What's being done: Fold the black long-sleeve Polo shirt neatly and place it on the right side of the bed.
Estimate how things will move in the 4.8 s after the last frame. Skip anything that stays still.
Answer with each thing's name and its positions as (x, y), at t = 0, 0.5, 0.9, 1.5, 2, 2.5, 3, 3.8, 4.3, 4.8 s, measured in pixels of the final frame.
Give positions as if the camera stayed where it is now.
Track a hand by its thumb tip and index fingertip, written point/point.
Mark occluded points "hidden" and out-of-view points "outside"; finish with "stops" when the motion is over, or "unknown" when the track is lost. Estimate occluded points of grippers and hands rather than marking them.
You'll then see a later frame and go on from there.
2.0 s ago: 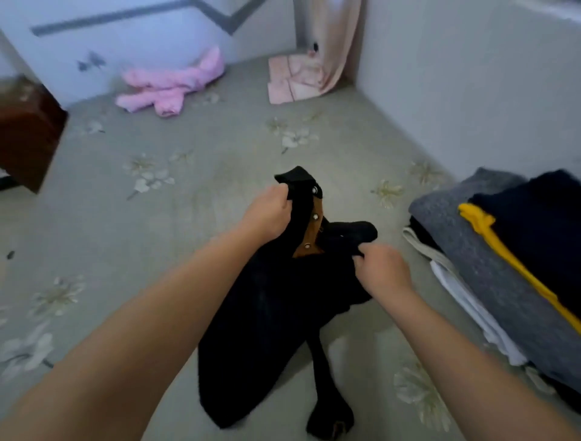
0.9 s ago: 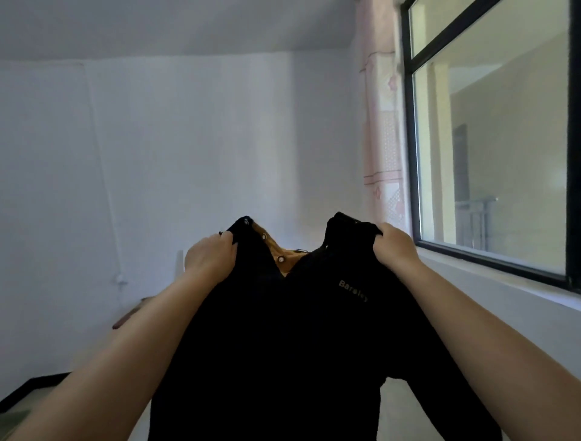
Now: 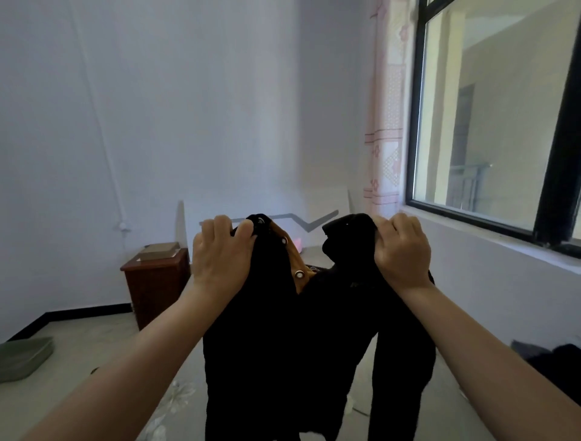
black long-sleeve polo shirt: (286, 355) outside outside outside outside outside outside outside outside outside
left hand: (249, 238)/(237, 238) (230, 317)/(225, 308) (238, 410)/(233, 405) (246, 440)/(237, 420) outside outside outside outside outside outside
right hand: (384, 227)/(376, 222) (347, 308)/(345, 303) (332, 404)/(331, 400) (312, 433)/(313, 414) outside outside outside outside outside outside

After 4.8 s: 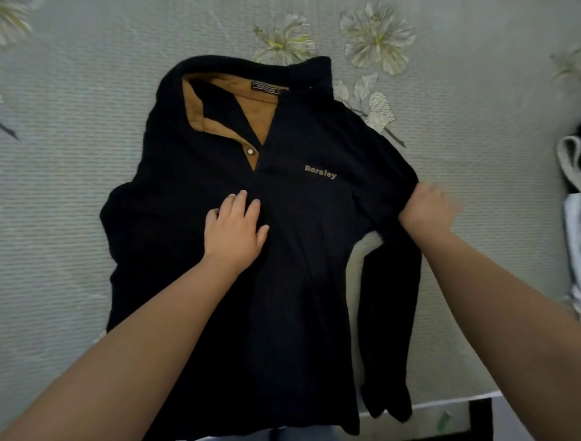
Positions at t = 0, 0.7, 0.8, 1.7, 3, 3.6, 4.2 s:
black long-sleeve polo shirt: (268, 264) (236, 282) (228, 292) (256, 264) (223, 319) (114, 280) (221, 263)
left hand: (267, 223)/(253, 192) (113, 329)/(117, 339) (111, 349)/(115, 357) (158, 359)/(159, 358) (116, 367)/(121, 365) outside (125, 359)/(132, 360)
right hand: (415, 209)/(424, 192) (154, 242)/(125, 223) (159, 259)/(128, 249) (242, 290)/(235, 278) (86, 310)/(86, 302) outside (239, 376)/(240, 329)

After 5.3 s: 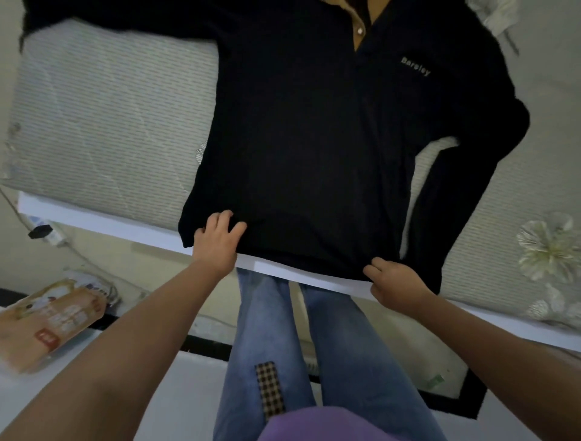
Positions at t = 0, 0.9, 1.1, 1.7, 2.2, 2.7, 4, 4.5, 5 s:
black long-sleeve polo shirt: (318, 127) (329, 126) (331, 126) (318, 116) (335, 110) (377, 118) (356, 115) (332, 116) (330, 110)
left hand: (230, 247)/(239, 220) (330, 204)/(333, 184) (324, 182)/(327, 172) (224, 132)/(228, 124) (291, 92)/(296, 80) (457, 69)/(456, 53) (310, 56)/(302, 13) (249, 12)/(240, 15) (240, 13)/outside
right hand: (392, 311)/(378, 291) (431, 243)/(451, 228) (476, 203)/(467, 201) (326, 35)/(329, 39) (413, 104)/(417, 83) (438, 149)/(447, 142) (421, 107)/(417, 94) (454, 55)/(453, 56) (377, 65)/(382, 48)

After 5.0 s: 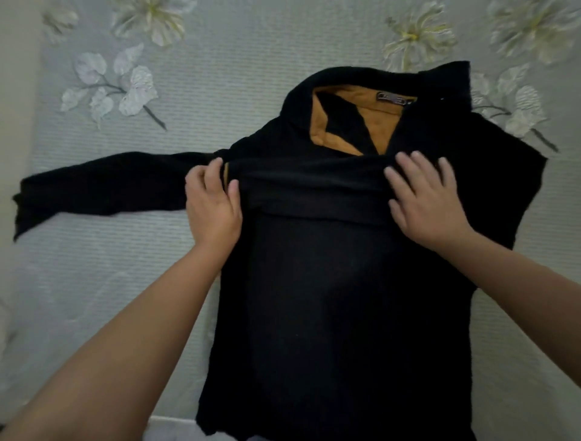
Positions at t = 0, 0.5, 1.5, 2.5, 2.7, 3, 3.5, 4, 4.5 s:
black long-sleeve polo shirt: (350, 264) (339, 248) (328, 268) (352, 269) (361, 263) (360, 261) (354, 250) (356, 244) (357, 255)
left hand: (231, 182)/(212, 162) (73, 209)/(48, 218) (298, 158)/(306, 150) (259, 200)/(267, 188) (246, 182)/(241, 155) (232, 161)/(237, 156) (230, 132)/(235, 138) (272, 144)/(265, 133) (290, 191)/(285, 189)
right hand: (393, 201)/(394, 177) (233, 224)/(230, 188) (397, 192)/(387, 192) (516, 242)/(512, 222) (510, 250)/(515, 229) (428, 211)/(436, 189) (442, 188)/(444, 189) (498, 166)/(488, 186) (482, 223)/(503, 212)

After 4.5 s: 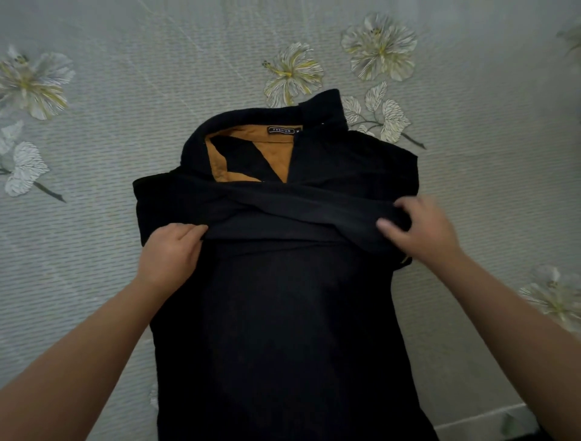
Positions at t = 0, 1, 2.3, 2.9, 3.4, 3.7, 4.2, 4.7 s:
black long-sleeve polo shirt: (281, 277) (283, 273) (284, 312) (283, 298) (300, 355) outside (353, 388) (332, 318)
left hand: (201, 235)/(201, 232) (198, 215)/(182, 185) outside/(275, 386) outside/(219, 393) outside outside (216, 322)/(230, 266) (208, 217)/(209, 205)
right hand: (382, 222)/(397, 208) (420, 217)/(422, 190) (427, 363)/(419, 356) (391, 353)/(368, 325) outside/(405, 429) outside (472, 320)/(476, 310) (440, 219)/(436, 214)

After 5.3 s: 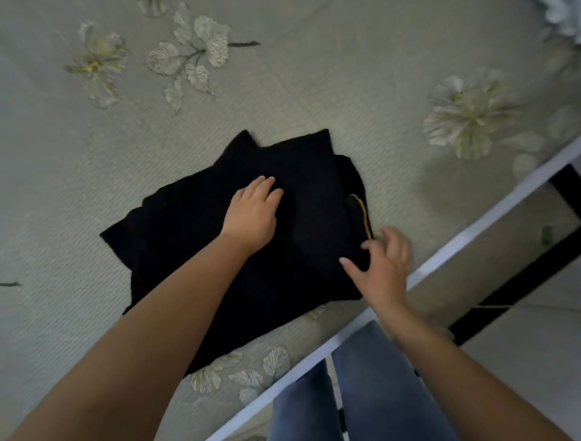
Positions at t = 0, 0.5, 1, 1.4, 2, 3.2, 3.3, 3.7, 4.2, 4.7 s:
black long-sleeve polo shirt: (254, 255) (292, 239) (290, 243) (308, 224) (258, 256) (285, 282) (315, 286) outside hidden outside
left hand: (270, 206)/(278, 179) (313, 142)/(318, 132) (328, 169)/(338, 161) (290, 99)/(299, 92) (184, 321)/(190, 301) (244, 270)/(266, 245) (269, 261)/(285, 236) outside unknown
right hand: (341, 262)/(362, 249) (372, 230)/(375, 232) (364, 239)/(372, 253) (418, 171)/(419, 168) (285, 354)/(284, 329) (340, 306)/(343, 272) (391, 303)/(385, 265) unknown

